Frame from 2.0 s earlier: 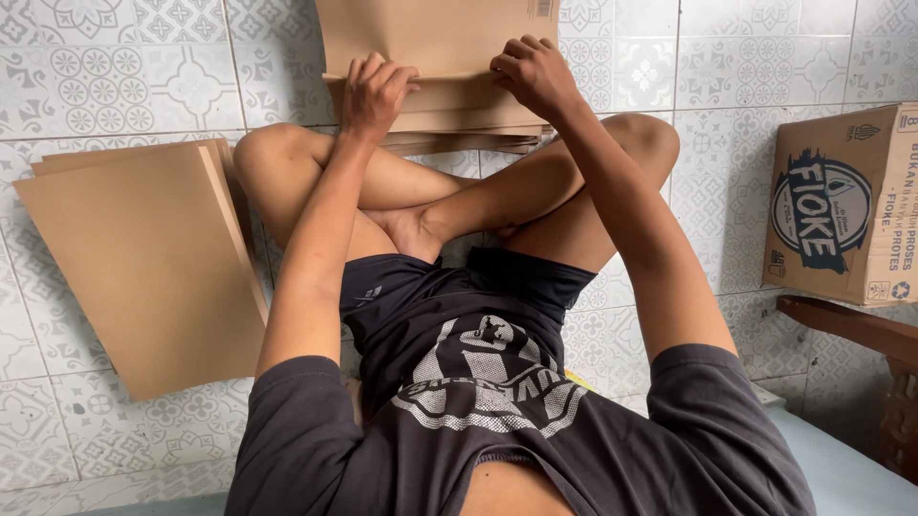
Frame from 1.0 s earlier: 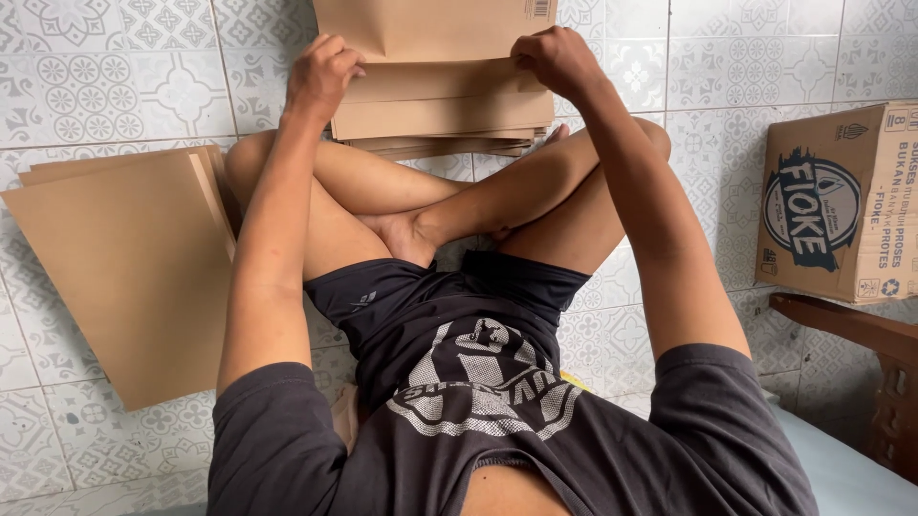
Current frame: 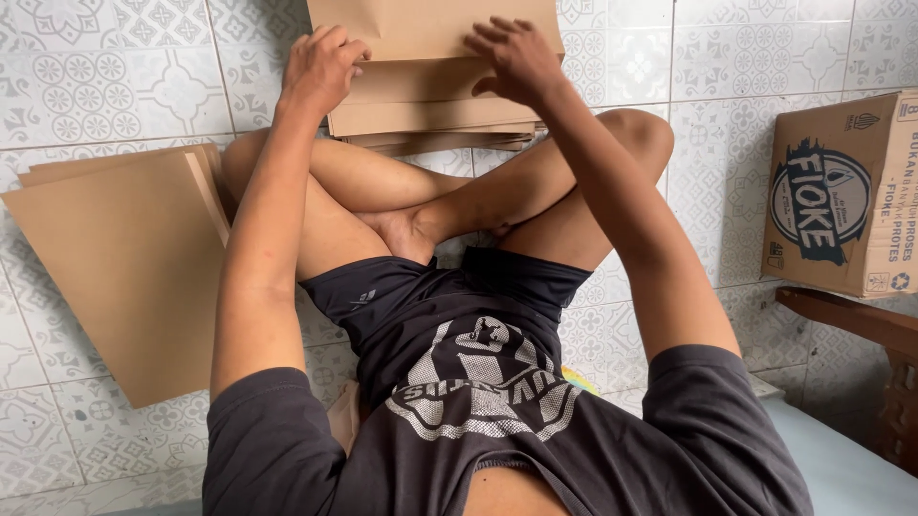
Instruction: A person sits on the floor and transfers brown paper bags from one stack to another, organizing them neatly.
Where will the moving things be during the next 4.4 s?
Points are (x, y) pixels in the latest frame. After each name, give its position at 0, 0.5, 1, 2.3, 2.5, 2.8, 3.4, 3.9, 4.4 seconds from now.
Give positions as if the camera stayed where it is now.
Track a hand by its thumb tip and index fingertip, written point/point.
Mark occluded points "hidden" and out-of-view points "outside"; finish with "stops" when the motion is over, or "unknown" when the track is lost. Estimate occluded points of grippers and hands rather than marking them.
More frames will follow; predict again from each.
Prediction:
brown paper bag: (433, 26) (427, 34) (431, 42) (424, 42) (427, 51) (413, 58) (422, 28) (426, 49) (427, 50)
left hand: (351, 62)/(360, 56) (382, 78)/(385, 70) (414, 108)/(421, 71) (489, 77)/(473, 33) (434, 78)/(416, 40) (360, 80)/(342, 45) (354, 80)/(336, 43) (357, 85)/(322, 36) (338, 73)/(311, 52)
right hand: (479, 79)/(469, 33) (482, 71)/(478, 59) (456, 123)/(456, 65) (456, 93)/(463, 42) (443, 99)/(460, 36) (443, 78)/(467, 24) (367, 58)/(375, 3) (508, 51)/(544, 10) (534, 48)/(550, 50)

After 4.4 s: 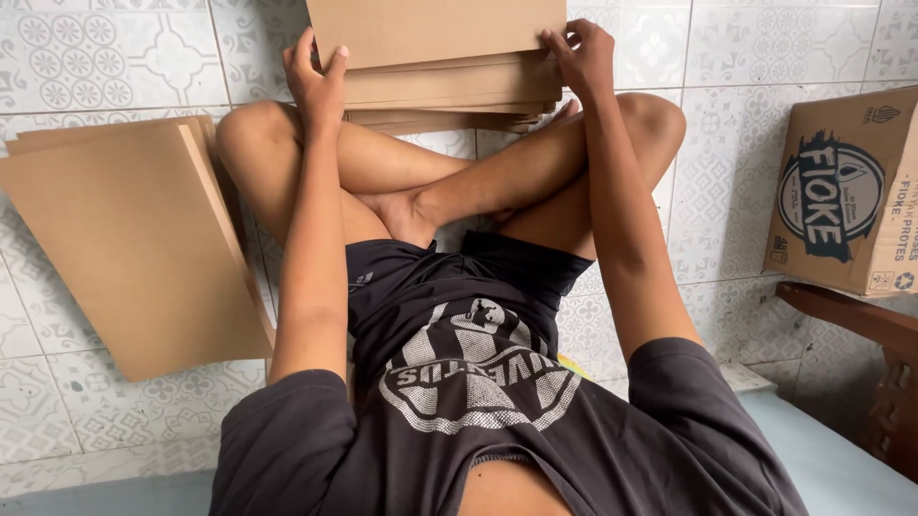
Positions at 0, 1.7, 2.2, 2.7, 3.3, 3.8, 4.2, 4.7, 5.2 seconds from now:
brown paper bag: (436, 29) hidden hidden (444, 8) (447, 19) (443, 5) (444, 6) (447, 3) outside

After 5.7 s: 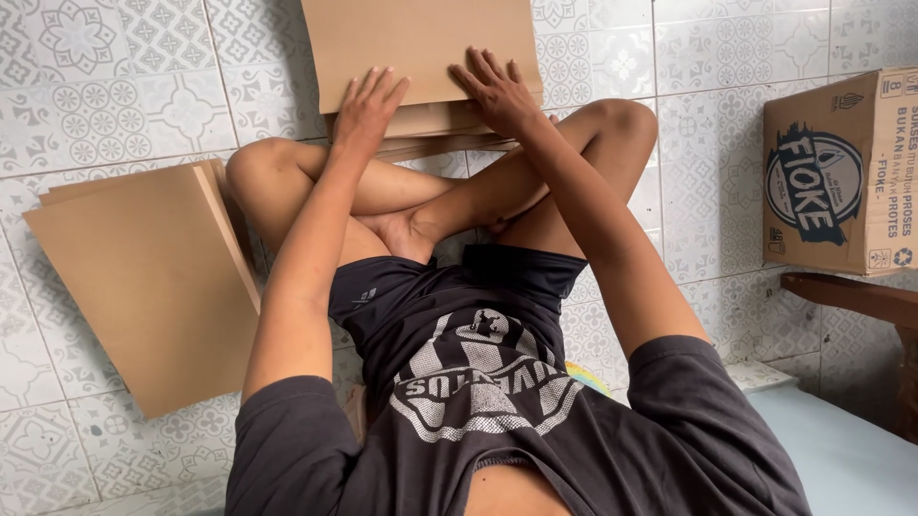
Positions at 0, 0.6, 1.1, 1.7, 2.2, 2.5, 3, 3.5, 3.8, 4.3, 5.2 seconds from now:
brown paper bag: (422, 46) (415, 46) (415, 56) (411, 39) (409, 42) (406, 44) (410, 43) (400, 54) (408, 57) (405, 63) (374, 58)
left hand: (386, 105)/(404, 78) (443, 133)/(433, 88) (431, 134)/(418, 92) (493, 88)/(478, 36) (417, 82)/(396, 43) (366, 103)/(346, 62) (373, 105)/(351, 63) (370, 110)/(348, 69) (369, 115)/(351, 74) (367, 120)/(340, 74) (279, 83)/(276, 68)
right hand: (467, 101)/(452, 63) (450, 115)/(458, 63) (458, 98)/(462, 60) (461, 88)/(463, 51) (458, 92)/(459, 54) (445, 99)/(458, 52) (376, 98)/(382, 47) (376, 95)/(383, 38) (402, 84)/(410, 30) (480, 55)/(516, 10) (455, 116)/(470, 118)

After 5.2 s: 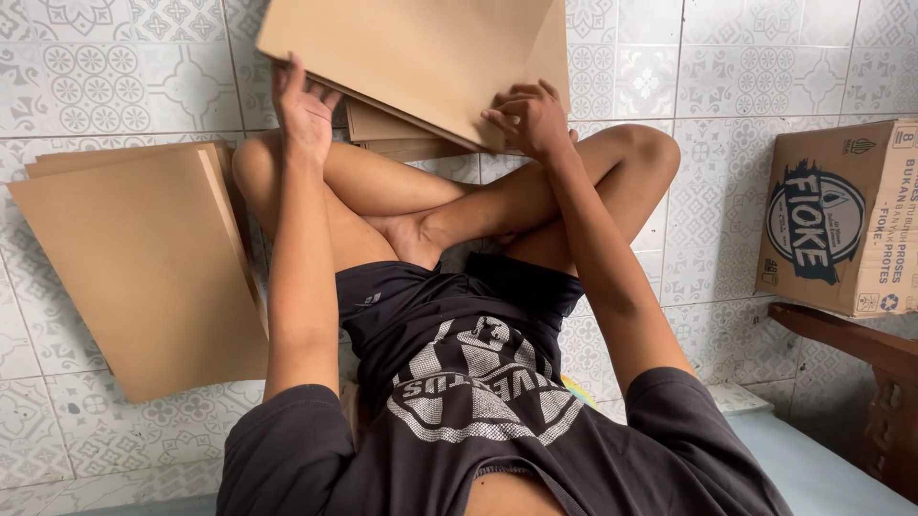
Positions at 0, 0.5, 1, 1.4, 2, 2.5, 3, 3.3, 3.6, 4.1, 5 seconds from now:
brown paper bag: (409, 50) (389, 83) (220, 223) (164, 299) (164, 280) (160, 263) (151, 251) stops
brown paper bag: (545, 60) (545, 60) (545, 60) (545, 60) (545, 60) (545, 60) (545, 60) (545, 60) (445, 34) (450, 41) (454, 43)
left hand: (304, 64)/(301, 48) (335, 115)/(322, 86) (111, 235)/(123, 226) (70, 296)/(80, 303) (94, 280)/(69, 269) (99, 269)/(58, 253) (105, 136)/(68, 102) (278, 61)/(261, 30) (341, 71)/(326, 49) (350, 74)/(336, 46) (361, 76)/(353, 42)
right hand: (482, 116)/(496, 119) (508, 80)/(517, 53) (349, 245)/(339, 223) (266, 369)/(278, 338) (247, 322)/(224, 274) (257, 301)/(210, 255) (329, 179)/(308, 136) (525, 50)/(542, 19) (537, 47)/(561, 39) (542, 52)/(571, 22) (543, 56)/(561, 7)

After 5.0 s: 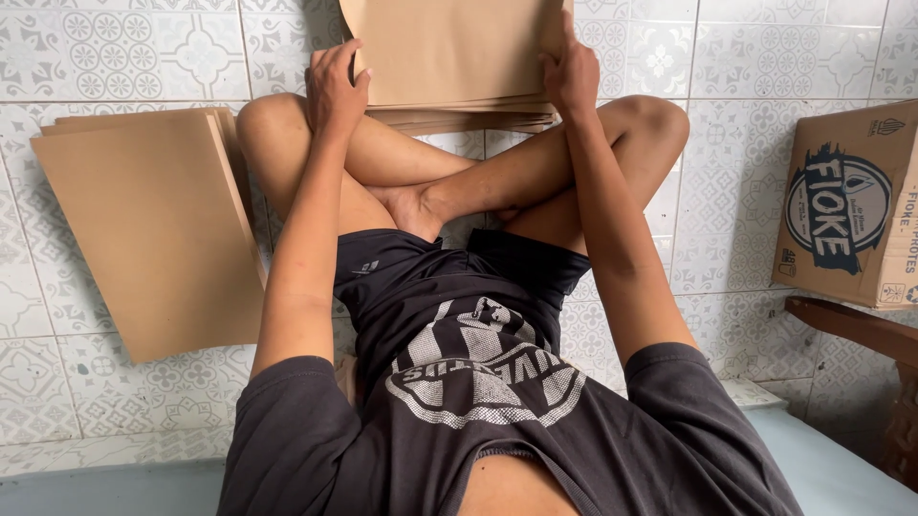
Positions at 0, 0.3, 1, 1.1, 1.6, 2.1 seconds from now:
left hand: (364, 74)/(357, 40) (348, 70)/(340, 24) (354, 79)/(343, 16) (357, 83)/(348, 21) (362, 76)/(355, 34) (357, 79)/(350, 21)
right hand: (550, 57)/(569, 8) (554, 48)/(565, 27) (543, 60)/outside (542, 65)/(575, 1) (553, 56)/(560, 17) (546, 72)/(555, 17)

